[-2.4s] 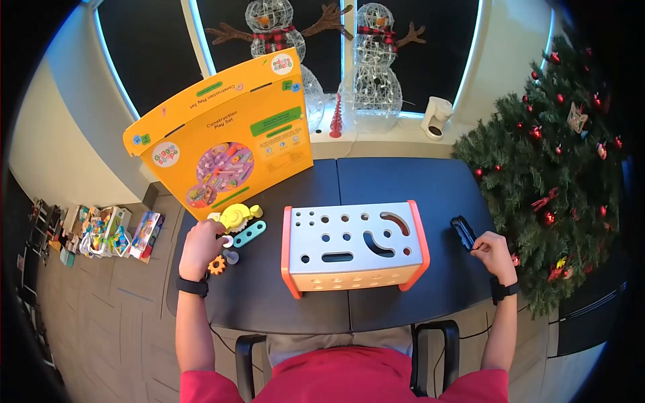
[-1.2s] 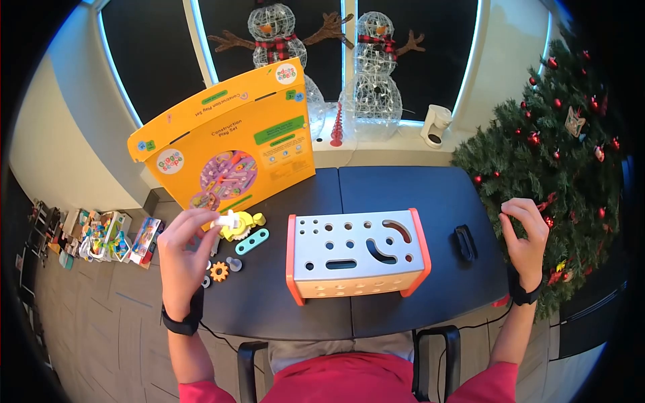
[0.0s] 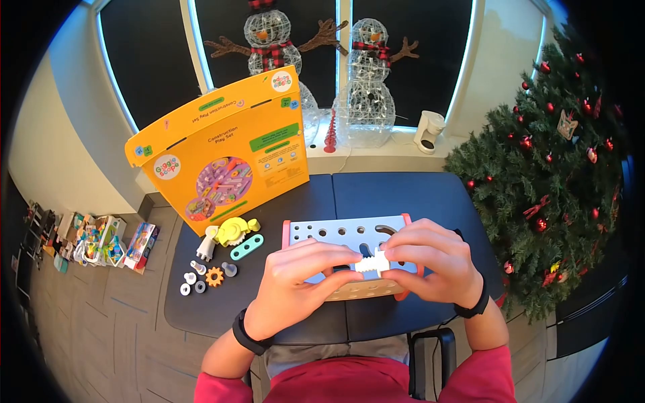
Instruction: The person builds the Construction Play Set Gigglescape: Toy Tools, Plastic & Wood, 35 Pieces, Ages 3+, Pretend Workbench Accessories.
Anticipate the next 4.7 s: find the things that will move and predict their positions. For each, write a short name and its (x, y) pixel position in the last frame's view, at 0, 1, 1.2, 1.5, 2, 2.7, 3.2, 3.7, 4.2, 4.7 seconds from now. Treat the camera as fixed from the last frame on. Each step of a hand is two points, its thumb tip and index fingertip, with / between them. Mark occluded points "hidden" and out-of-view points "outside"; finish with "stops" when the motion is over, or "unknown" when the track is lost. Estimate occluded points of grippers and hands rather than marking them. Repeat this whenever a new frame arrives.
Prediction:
large white toy screw: (373, 264) (406, 258) stops
left hand: (354, 276)/(353, 256) (315, 277)/(310, 254) stops
right hand: (383, 273)/(388, 252) (409, 260)/(406, 248) (409, 261)/(406, 251) (414, 260)/(405, 253) (409, 261)/(405, 251) (392, 256)/(416, 250) (394, 240)/(418, 249) (416, 266)/(406, 264) (401, 262)/(409, 253) (405, 242)/(417, 241)

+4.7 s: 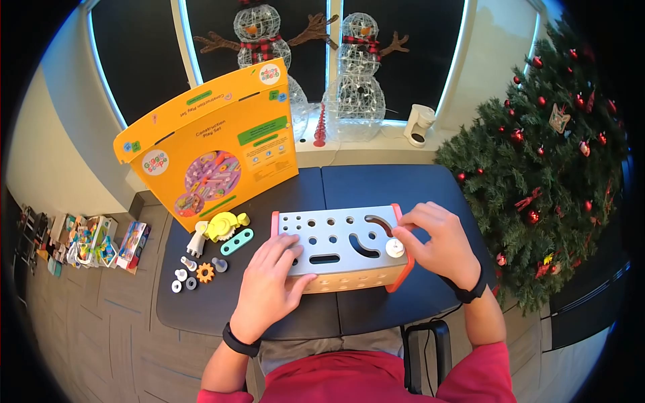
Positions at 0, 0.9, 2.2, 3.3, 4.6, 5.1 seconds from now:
right hand: (395, 233)/(408, 231) (387, 237)/(397, 232) (387, 237)/(399, 232) (400, 242)/(385, 232) (396, 244)/(389, 238) (385, 241)/(402, 236)

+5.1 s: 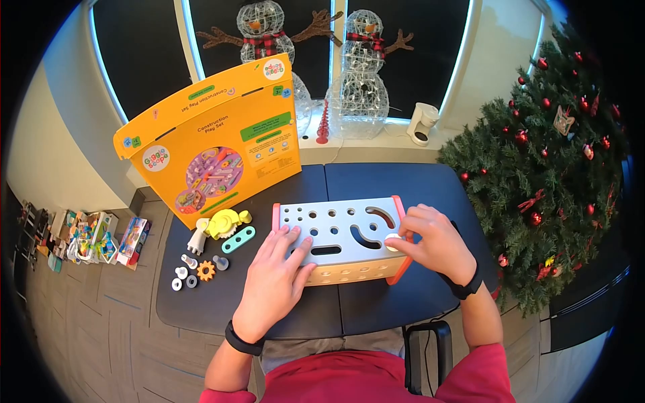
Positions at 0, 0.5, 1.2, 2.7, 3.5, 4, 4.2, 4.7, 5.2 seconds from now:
large white toy screw: (393, 242) (393, 241) (393, 242) (393, 242) (393, 242) (393, 242) (393, 242) (393, 242) (391, 202)
right hand: (390, 241)/(407, 236) (397, 235)/(405, 234) (398, 245)/(391, 235) (406, 246)/(403, 226) (405, 275)/(415, 250) (397, 285)/(394, 260) (397, 283)/(394, 257) (397, 281)/(391, 254) (405, 264)/(397, 241)

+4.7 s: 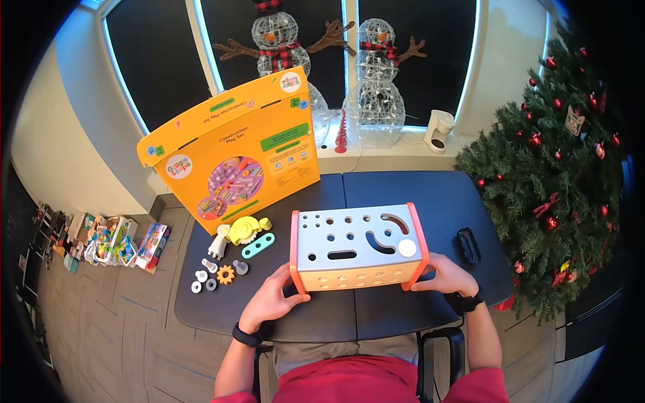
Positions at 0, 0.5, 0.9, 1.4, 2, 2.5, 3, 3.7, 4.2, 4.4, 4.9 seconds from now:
wooden toy workbench with orange ends: (358, 248) (359, 238) (362, 232) (366, 231) (366, 242) stops
large white toy screw: (407, 248) (405, 208) (400, 189) (398, 189) hidden hidden hidden hidden hidden hidden hidden
small white toy bolt: (202, 276) (202, 276) (202, 276) (202, 276) (202, 276) (202, 276) (202, 276) (202, 274) (198, 274) (178, 266) (239, 249)
left hand: (309, 297)/(306, 267) (307, 284)/(305, 262) (307, 279)/(309, 256) (304, 256)/(311, 250) (304, 246)/(312, 252) (285, 247)/(296, 247) (199, 234)/(198, 230) (205, 274)/(200, 267) (201, 273)/(196, 266) (184, 264)/(175, 258) (244, 252)/(240, 245)
right hand: (412, 286)/(406, 260) (419, 269)/(412, 247) (423, 251)/(417, 236) (431, 231)/(425, 240) (435, 221)/(428, 240) (437, 221)/(431, 240) (453, 231)/(452, 230) (431, 250)/(432, 251) (444, 249)/(446, 251) (449, 246)/(450, 247) (444, 247)/(445, 250)

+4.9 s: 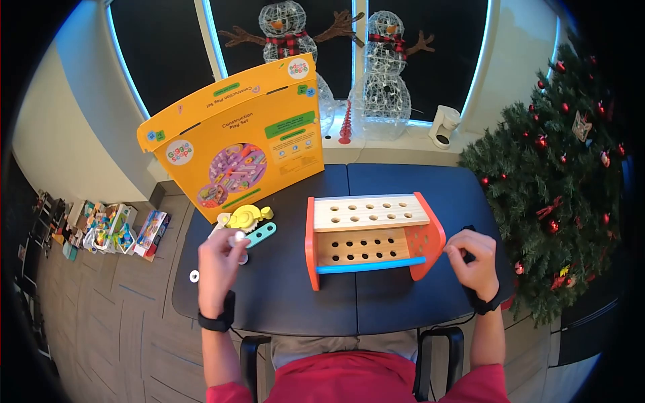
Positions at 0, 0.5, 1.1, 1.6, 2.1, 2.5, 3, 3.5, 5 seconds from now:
small white toy bolt: (239, 238) (298, 241) (301, 240) (305, 243) (309, 239) (305, 240) (305, 240) hidden hidden
white toy nut: (195, 276) (195, 276) (195, 276) (195, 276) (195, 276) (194, 275) (194, 274) (200, 251) (337, 279)
left hand: (245, 241)/(241, 234) (293, 245)/(297, 233) (306, 240)/(306, 230) (309, 237)/(309, 229) (307, 240)/(308, 230) (225, 240)/(218, 232) (201, 278)/(193, 264) (201, 256)/(196, 246) (300, 241)/(303, 229)
right hand: (450, 244)/(451, 247) (444, 261)/(448, 264) (485, 244)/(487, 252) (427, 310)/(429, 301) (374, 280)/(378, 273) (357, 271)/(360, 268) (351, 277)/(356, 277) (351, 275)/(355, 273) (337, 278)/(338, 273)

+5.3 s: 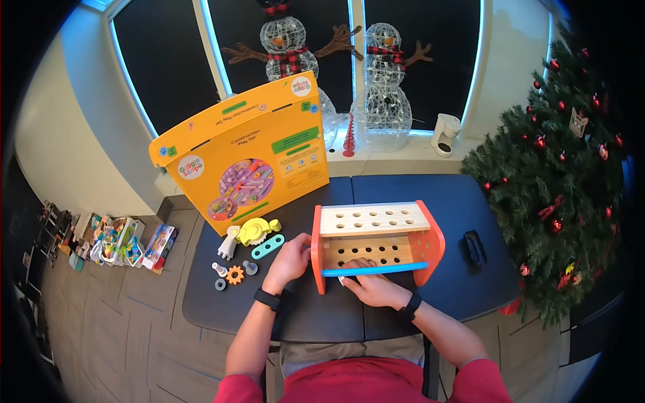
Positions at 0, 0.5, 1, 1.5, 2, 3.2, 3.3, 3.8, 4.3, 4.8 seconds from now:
white toy nut: (343, 280) (344, 252) (346, 244) (332, 242) (329, 244) (328, 246) stops
right hand: (344, 278)/(344, 270) (344, 254)/(344, 247) (351, 242)/(344, 235) (338, 239)/(329, 230) (333, 242)/(332, 234) (331, 239)/(331, 243) (332, 239)/(332, 242) (333, 244)/(331, 250) stops

